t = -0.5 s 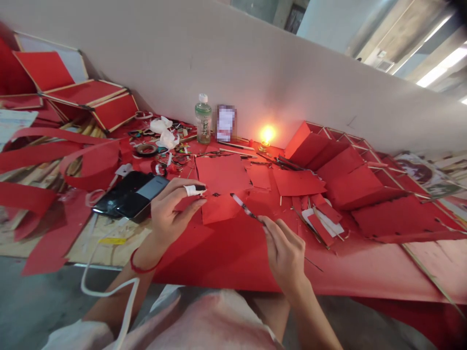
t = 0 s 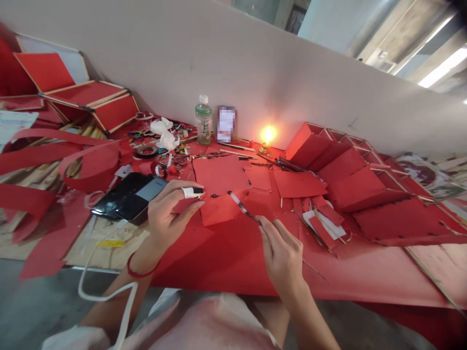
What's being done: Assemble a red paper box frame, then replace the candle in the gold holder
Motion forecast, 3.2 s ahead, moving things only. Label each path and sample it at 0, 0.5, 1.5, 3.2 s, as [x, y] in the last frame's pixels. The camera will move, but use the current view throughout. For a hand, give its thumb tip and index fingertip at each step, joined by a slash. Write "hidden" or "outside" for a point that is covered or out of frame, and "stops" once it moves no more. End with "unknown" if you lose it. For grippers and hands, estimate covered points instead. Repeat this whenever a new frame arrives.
thin dark metal blade tool: [255, 220] [249, 223] [255, 217] [291, 158]
left hand: [201, 199]/[202, 194] [203, 198]/[203, 193] [203, 198]/[202, 194] [192, 252]/[191, 238]
right hand: [264, 228]/[254, 217] [256, 229]/[248, 218] [257, 222]/[244, 223] [298, 173]/[293, 170]

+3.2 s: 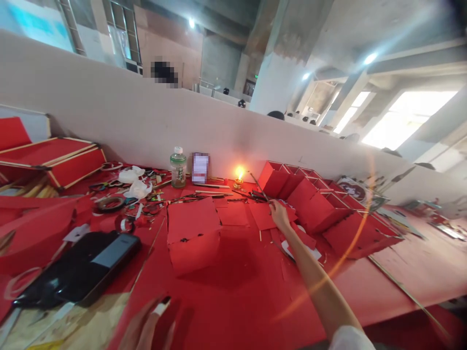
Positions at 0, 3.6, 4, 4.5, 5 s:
thin dark metal blade tool: [263, 193] [286, 219] [306, 221] [282, 240] [254, 239]
left hand: [167, 328]/[166, 307] [167, 333]/[174, 322] [173, 317]/[177, 313] [207, 298]/[213, 298] [204, 249]/[208, 241]
right hand: [271, 205]/[267, 203] [289, 225]/[283, 222] [304, 249]/[299, 244] [282, 246]/[278, 242] [258, 247]/[253, 248]

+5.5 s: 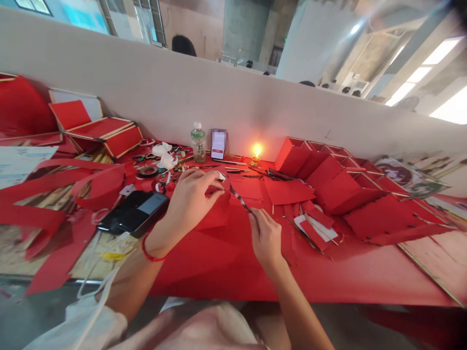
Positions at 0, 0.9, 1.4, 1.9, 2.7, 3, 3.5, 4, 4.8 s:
thin dark metal blade tool: [249, 210] [244, 211] [241, 210] [241, 209] [241, 213] [240, 212] [244, 210] [250, 205] [251, 190]
left hand: [220, 188]/[222, 182] [218, 187]/[220, 183] [217, 189]/[218, 185] [215, 188]/[218, 185] [218, 190]/[222, 186] [218, 191]/[221, 185] [210, 205]/[205, 204] [181, 233]/[185, 230] [188, 199]/[179, 184]
right hand: [252, 214]/[244, 212] [248, 218]/[239, 204] [245, 216]/[237, 203] [246, 215]/[238, 202] [248, 222]/[240, 207] [246, 221]/[239, 207] [250, 217]/[243, 204] [256, 213]/[247, 198] [250, 188]/[244, 189]

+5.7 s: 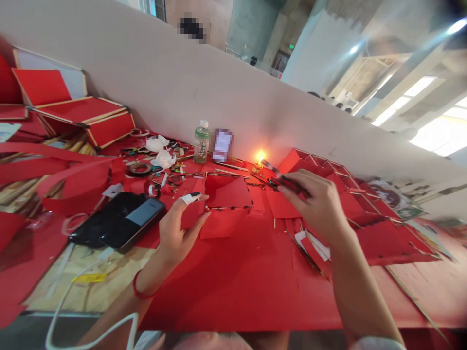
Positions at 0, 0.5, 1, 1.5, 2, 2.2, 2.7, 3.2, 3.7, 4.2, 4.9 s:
red paper box frame: [226, 204] [226, 203] [227, 205] [231, 209] [238, 210] [239, 210] [239, 210] [239, 210] [239, 210] [237, 210] [236, 230]
thin dark metal blade tool: [286, 180] [248, 165] [254, 166] [259, 177] [272, 185] [275, 191] [273, 188] [270, 183] [265, 179] [268, 176] [277, 186]
left hand: [206, 212]/[198, 197] [205, 212]/[200, 198] [206, 211]/[201, 196] [210, 207]/[203, 196] [220, 185]/[217, 175] [234, 176]/[227, 165] [238, 170]/[232, 160] [231, 175]/[227, 165] [228, 173]/[221, 167] unknown
right hand: [280, 186]/[277, 181] [238, 179]/[242, 178] [247, 178]/[245, 178] [254, 182]/[252, 185] [265, 185]/[265, 188] [265, 184]/[264, 187] [264, 184]/[264, 188] [263, 185]/[262, 187] [260, 183]/[257, 184] [259, 180]/[259, 181] [263, 202]/[263, 200]

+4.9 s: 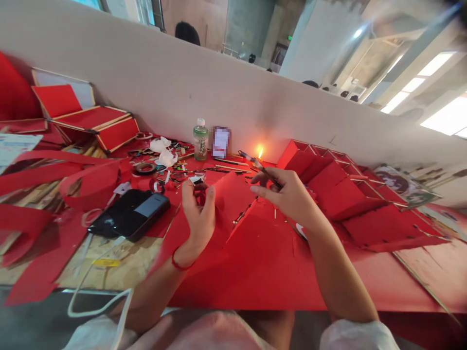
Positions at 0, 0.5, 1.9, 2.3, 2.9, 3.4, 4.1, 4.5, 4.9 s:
red paper box frame: [225, 210] [230, 212] [238, 216] [238, 212] [235, 208] [234, 206] [237, 205] [236, 201] [237, 200]
thin dark metal blade tool: [264, 171] [266, 206] [259, 223] [286, 221] [285, 221] [284, 216] [292, 222] [306, 220] [284, 210]
left hand: [213, 184]/[204, 189] [221, 184]/[209, 165] [235, 199]/[235, 172] [232, 201]/[237, 180] [220, 193]/[231, 182] [219, 193]/[230, 184] [231, 212]/[233, 197] [241, 220]/[240, 219] [240, 209]/[240, 211]
right hand: [251, 186]/[253, 185] [254, 219]/[255, 215] [243, 229]/[252, 209] [270, 216]/[273, 203] [262, 219]/[264, 223] [258, 220]/[261, 223] [266, 222]/[268, 223] [288, 215]/[285, 209] [272, 212]/[276, 206]

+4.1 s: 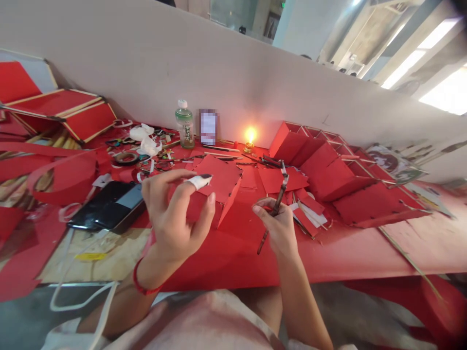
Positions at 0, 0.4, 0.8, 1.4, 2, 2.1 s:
red paper box frame: [212, 190] [214, 186] [215, 184] [207, 181] [204, 179] [204, 179]
thin dark metal blade tool: [277, 205] [293, 202] [272, 194] [253, 175] [246, 178] [247, 178]
left hand: [210, 197]/[209, 182] [224, 206]/[222, 205] [223, 194]/[222, 197] [203, 185]/[203, 185] [194, 181]/[192, 184] [194, 181]/[192, 184]
right hand: [251, 207]/[255, 207] [274, 198]/[272, 193] [260, 196]/[264, 190] [235, 181]/[237, 166] [231, 185]/[233, 176] [233, 183]/[234, 176]

